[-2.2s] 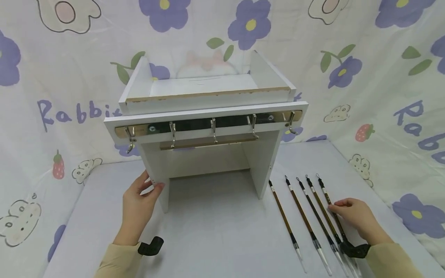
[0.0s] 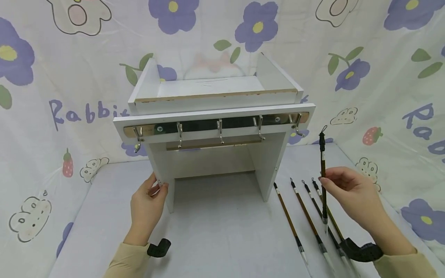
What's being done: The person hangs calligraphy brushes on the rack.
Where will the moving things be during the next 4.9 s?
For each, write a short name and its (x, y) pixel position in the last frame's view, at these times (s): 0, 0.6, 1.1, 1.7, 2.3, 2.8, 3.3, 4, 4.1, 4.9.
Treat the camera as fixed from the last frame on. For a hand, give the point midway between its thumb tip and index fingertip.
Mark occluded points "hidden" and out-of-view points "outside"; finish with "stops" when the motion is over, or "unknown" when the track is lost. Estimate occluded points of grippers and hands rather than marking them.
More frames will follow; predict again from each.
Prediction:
dark brown calligraphy brush with gold lettering: (324, 188) (314, 190) (314, 190) (319, 185) (320, 180) (325, 177) (320, 176) (302, 180) (299, 177) (294, 177)
right hand: (316, 175) (306, 180) (307, 180) (312, 176) (311, 173) (314, 171) (312, 172) (297, 175) (294, 175) (288, 174)

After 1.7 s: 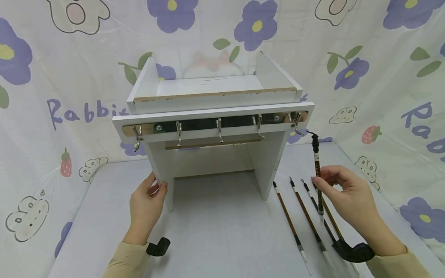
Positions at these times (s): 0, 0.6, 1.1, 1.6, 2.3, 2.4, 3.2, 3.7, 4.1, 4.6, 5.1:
dark brown calligraphy brush with gold lettering: (318, 184) (319, 179) (324, 176) (319, 175) (301, 179) (298, 176) (293, 176) (282, 171) stops
right hand: (311, 175) (310, 172) (313, 170) (311, 171) (297, 174) (294, 174) (288, 173) (290, 172) (295, 174) (307, 180) (314, 187)

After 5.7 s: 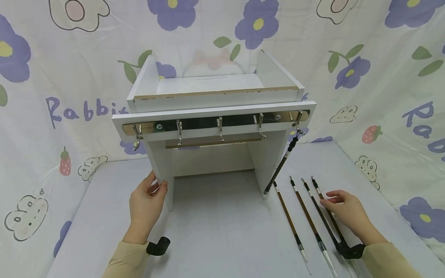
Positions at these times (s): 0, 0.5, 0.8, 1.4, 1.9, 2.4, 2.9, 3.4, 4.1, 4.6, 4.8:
brown calligraphy brush with black ends: (332, 217) (332, 217) (332, 217) (343, 199) (339, 187) (324, 185) (288, 187) (278, 187) (278, 185) stops
right hand: (317, 193) (318, 196) (319, 197) (330, 180) (329, 168) (319, 168) (283, 176) (273, 177) stops

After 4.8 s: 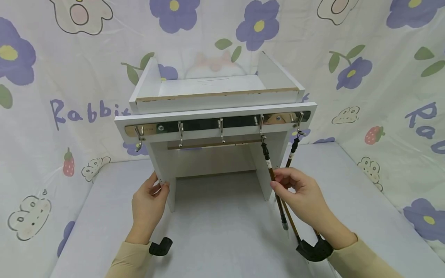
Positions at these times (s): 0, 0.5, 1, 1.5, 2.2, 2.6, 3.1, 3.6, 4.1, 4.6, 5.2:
brown calligraphy brush with black ends: (275, 185) (266, 182) (264, 178) (256, 174) stops
thin black calligraphy brush: (325, 219) (325, 219) (325, 219) (325, 219) (325, 219) (325, 219) (325, 219) (325, 219) (326, 219) (326, 220) (329, 205)
right hand: (272, 176) (264, 176) (263, 174) (264, 174) (281, 175) (294, 180) (307, 187) (309, 196) (312, 202) (315, 201) (317, 187)

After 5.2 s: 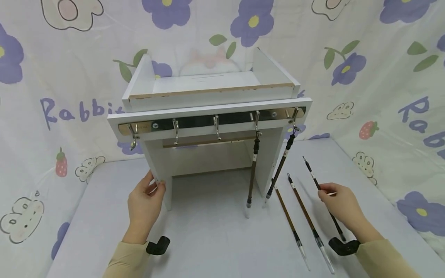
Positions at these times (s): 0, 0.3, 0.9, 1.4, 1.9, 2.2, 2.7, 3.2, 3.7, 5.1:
thin black calligraphy brush: (325, 200) (326, 188) (315, 177) (284, 180) (261, 182) (254, 177) (252, 175) stops
right hand: (313, 183) (314, 173) (306, 169) (279, 176) (256, 175) (248, 172) stops

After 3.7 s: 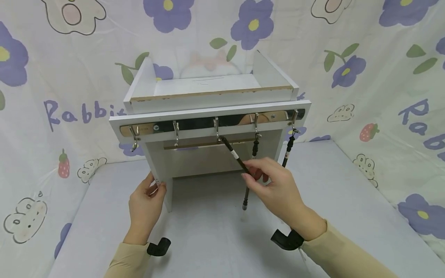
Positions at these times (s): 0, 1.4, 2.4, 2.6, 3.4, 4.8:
thin black calligraphy brush: (250, 174) (250, 175) (222, 178) (222, 178) (218, 176) (218, 176)
right hand: (245, 169) (246, 171) (224, 178) (223, 178) (247, 182) (294, 191)

